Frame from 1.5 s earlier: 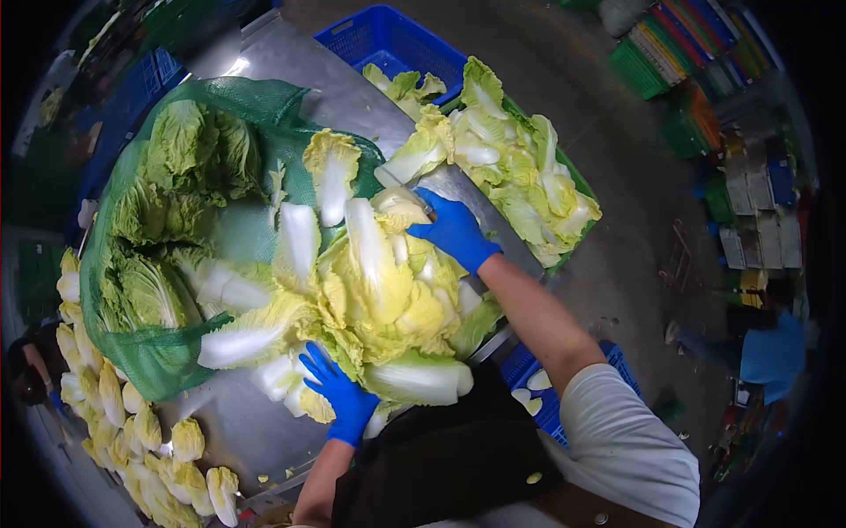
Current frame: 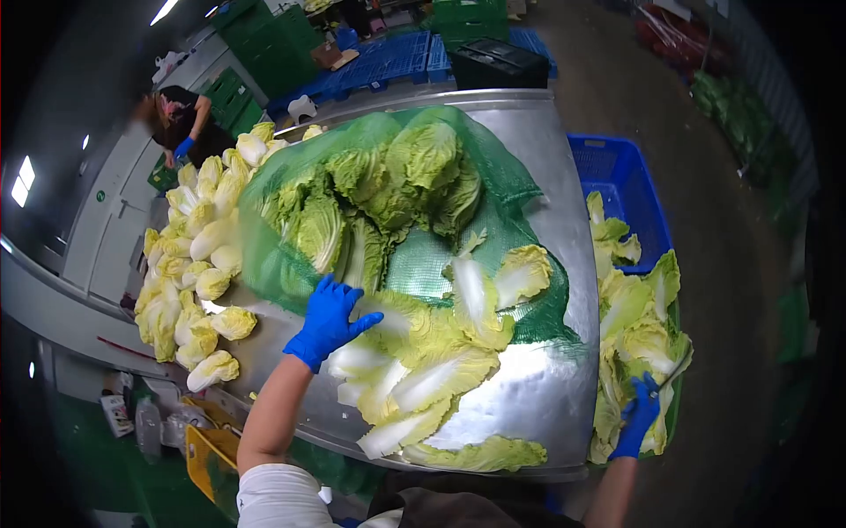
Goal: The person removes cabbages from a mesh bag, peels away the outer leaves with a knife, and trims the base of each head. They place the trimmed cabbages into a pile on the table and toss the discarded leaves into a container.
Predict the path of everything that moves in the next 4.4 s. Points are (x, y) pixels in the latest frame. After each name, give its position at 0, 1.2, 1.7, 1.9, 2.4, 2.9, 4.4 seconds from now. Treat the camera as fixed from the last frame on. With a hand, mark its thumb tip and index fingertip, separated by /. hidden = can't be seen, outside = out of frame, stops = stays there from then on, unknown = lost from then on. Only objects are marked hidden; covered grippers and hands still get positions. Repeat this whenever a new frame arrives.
curved knife: (671, 374) (340, 253) (392, 253) (415, 291) (521, 356) (521, 421) (439, 434)
napa cabbage: (360, 257) (369, 245) (390, 263) (431, 333) (452, 402) (458, 403) (448, 402)
heap of yellow cabbage leaves: (644, 350) (634, 381) stops
left hand: (379, 320)/(360, 301) (290, 249)/(278, 229) (313, 324)/(289, 289) (370, 438)/(343, 387) (407, 419)/(396, 364) (439, 447)/(428, 380) (422, 396)/(434, 371)
right hand: (637, 387)/(643, 376) (317, 263)/(341, 248) (368, 291)/(380, 267) (396, 351)/(405, 307) (490, 384)/(509, 372) (506, 425)/(535, 402) (468, 452)/(471, 433)

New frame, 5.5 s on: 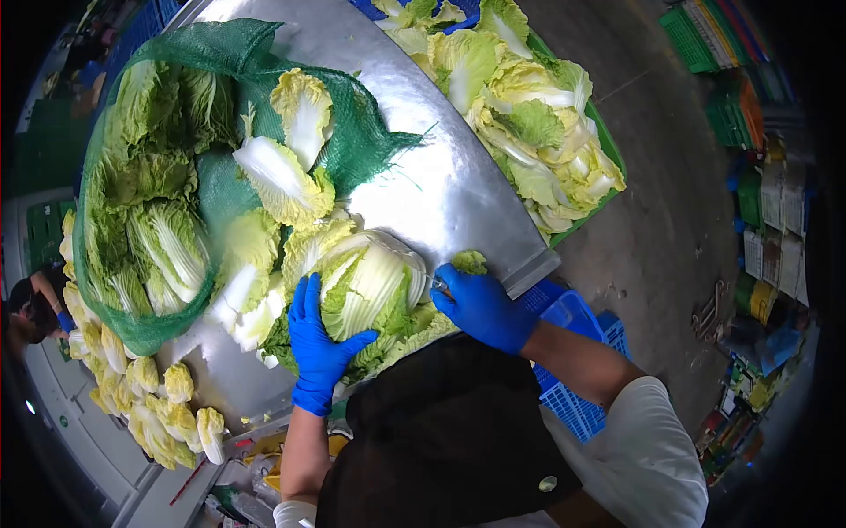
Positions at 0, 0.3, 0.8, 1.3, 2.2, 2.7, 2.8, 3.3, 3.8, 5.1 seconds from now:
curved knife: (435, 282) (429, 278) (395, 239) (364, 258) (278, 315) (256, 270) (248, 271) (347, 278) (315, 292) (295, 225)
napa cabbage: (368, 290) (362, 281) (358, 285) (283, 331) (256, 353) (228, 345) (238, 363) (306, 336) (297, 327) (277, 337)
left hand: (374, 334)/(314, 278) (370, 327)/(313, 271) (347, 312)/(311, 259) (286, 386)/(221, 327) (238, 373)/(206, 358) (211, 387)/(199, 351) (204, 401)/(202, 353) (298, 337)/(257, 295) (313, 341)/(256, 292) (254, 352)/(239, 305)
right hand: (436, 295)/(446, 288) (433, 290)/(441, 279) (417, 267)/(421, 251) (353, 302)/(300, 260) (263, 353)/(265, 300) (270, 336)/(268, 292) (266, 343)/(265, 290) (349, 332)/(353, 307) (345, 319)/(353, 312) (301, 295)/(302, 253)

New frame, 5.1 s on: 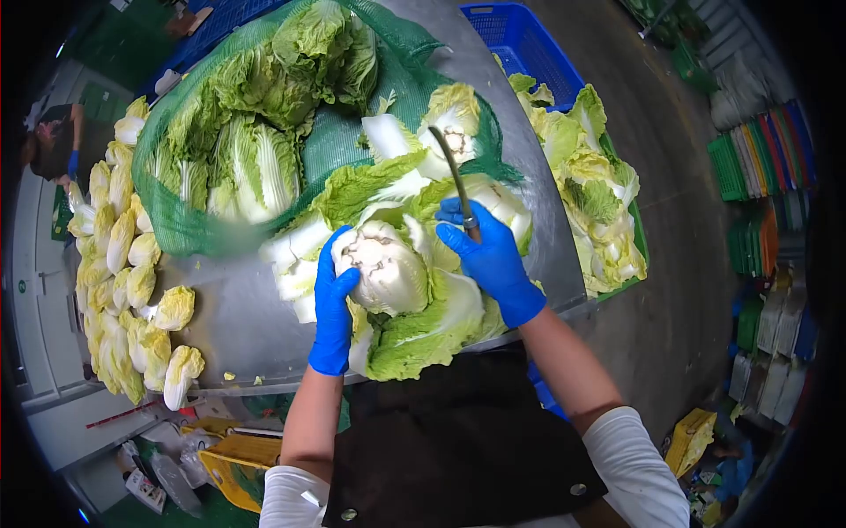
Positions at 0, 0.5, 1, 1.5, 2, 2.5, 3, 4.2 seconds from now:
curved knife: (455, 180) (416, 266) (469, 212) (499, 208) (432, 195) (624, 222) (607, 404) hidden
napa cabbage: (381, 269) (377, 271) (404, 265) (399, 222) (399, 240) (547, 264) (565, 435) hidden
heap of green cabbage leaves: (476, 224) (476, 224) (476, 224) (476, 224) (476, 224) (476, 224) (476, 224) (449, 199)
left hand: (359, 270)/(348, 231) (359, 284)/(350, 240) (302, 275)/(291, 257) (414, 209)/(377, 169) (392, 255)/(376, 207) (340, 267)/(326, 243) (279, 259)/(258, 239) (386, 291)/(345, 245)
right hand: (434, 235)/(442, 206) (383, 307)/(402, 226) (446, 274)/(448, 245) (469, 250)/(476, 223) (404, 234)/(413, 223) (587, 278)/(577, 270) (594, 417)/(601, 400) (493, 244)/(522, 211)

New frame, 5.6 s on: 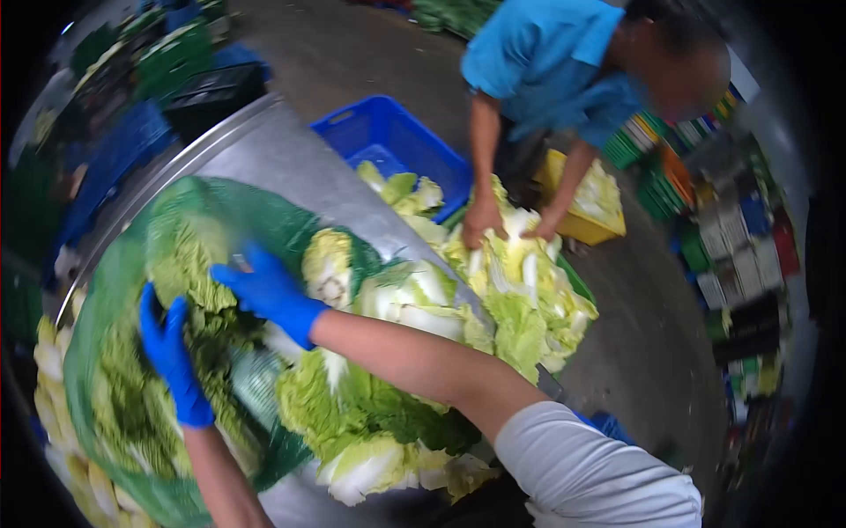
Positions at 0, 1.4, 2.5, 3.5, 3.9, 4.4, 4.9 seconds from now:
curved knife: hidden hidden (358, 489) (307, 457) (336, 480) (399, 519) (326, 497)
napa cabbage: (192, 261) outside (315, 519) (308, 518) outside (360, 527) (353, 527)
heap of green cabbage leaves: (390, 363) (406, 361) (411, 354) stops
left hand: (171, 301)/(150, 287) outside outside/(278, 503) outside/(272, 501) outside outside/(312, 524) outside
right hand: (213, 274)/(230, 246) (409, 470)/(406, 435) (357, 495)/(356, 486) (337, 478)/(327, 463) (401, 524)/(361, 502) outside/(371, 508) outside/(337, 503)

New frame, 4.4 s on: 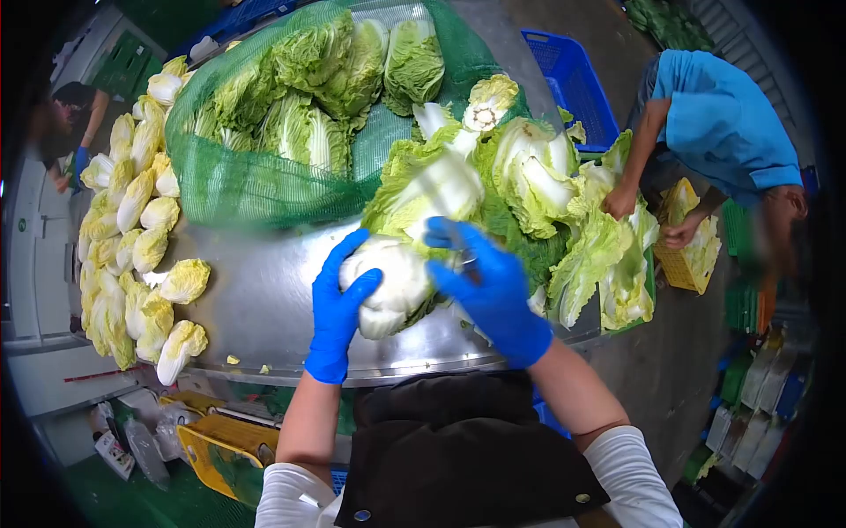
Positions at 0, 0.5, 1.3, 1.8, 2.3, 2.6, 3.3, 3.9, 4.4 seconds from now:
curved knife: (457, 251) (403, 208) (375, 229) (383, 213) (452, 245) (442, 314) (402, 294) (471, 221) (436, 225)
napa cabbage: (387, 284) (387, 270) (368, 291) (370, 281) (317, 274) (305, 275) (361, 297) (349, 310) (381, 345)
left hand: (373, 276)/(358, 238) (391, 285)/(363, 222) (357, 266)/(357, 240) (306, 266)/(278, 249) (255, 280)/(252, 256) (170, 309)/(196, 267) (344, 315)/(337, 270) (297, 289)/(336, 263) (320, 318)/(364, 284)
right hand: (434, 265)/(442, 226) (391, 262)/(400, 230) (372, 265)/(382, 242) (381, 256)/(391, 239) (448, 278)/(456, 262) (393, 351)/(413, 232) (384, 340)/(401, 267) (469, 271)/(467, 223) (421, 274)/(439, 241)

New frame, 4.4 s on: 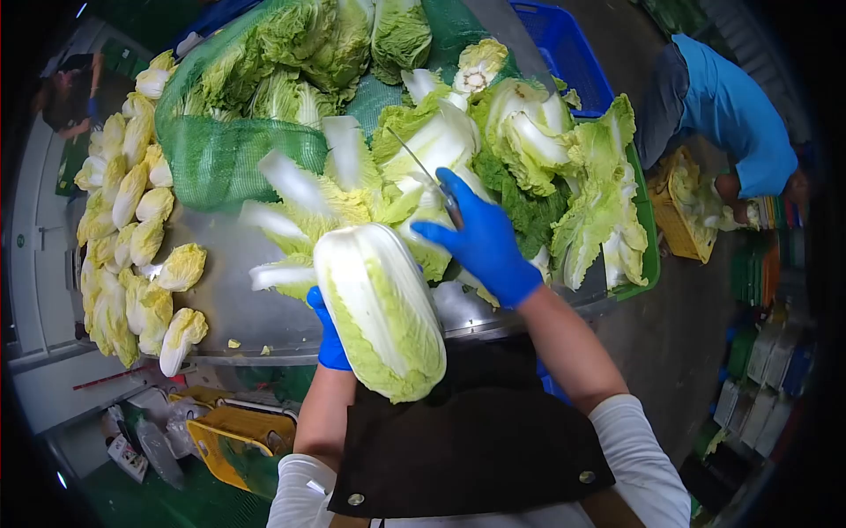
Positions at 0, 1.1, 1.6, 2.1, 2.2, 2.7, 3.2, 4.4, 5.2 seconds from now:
curved knife: (428, 178) (454, 172) (427, 226) (492, 209) (472, 271) (405, 231) (432, 264) (411, 217) (371, 348)
napa cabbage: (379, 310) (370, 289) (365, 243) (385, 292) (380, 279) (373, 289) (387, 279) (391, 289) (309, 268)
left hand: (314, 285)/(359, 248) (304, 267)/(365, 232) (299, 238)/(328, 208) (309, 262)/(378, 224) (304, 258)/(370, 217) (306, 254)/(380, 214) (360, 277)/(364, 246) (400, 310)/(351, 249) (251, 278)/(289, 235)
right hand: (415, 229)/(433, 197) (448, 239)/(462, 175) (419, 293)/(430, 247) (499, 150)/(467, 153) (446, 219)/(431, 215) (412, 287)/(411, 249) (411, 287)/(424, 233) (411, 304)/(420, 254) (371, 350)/(361, 250)

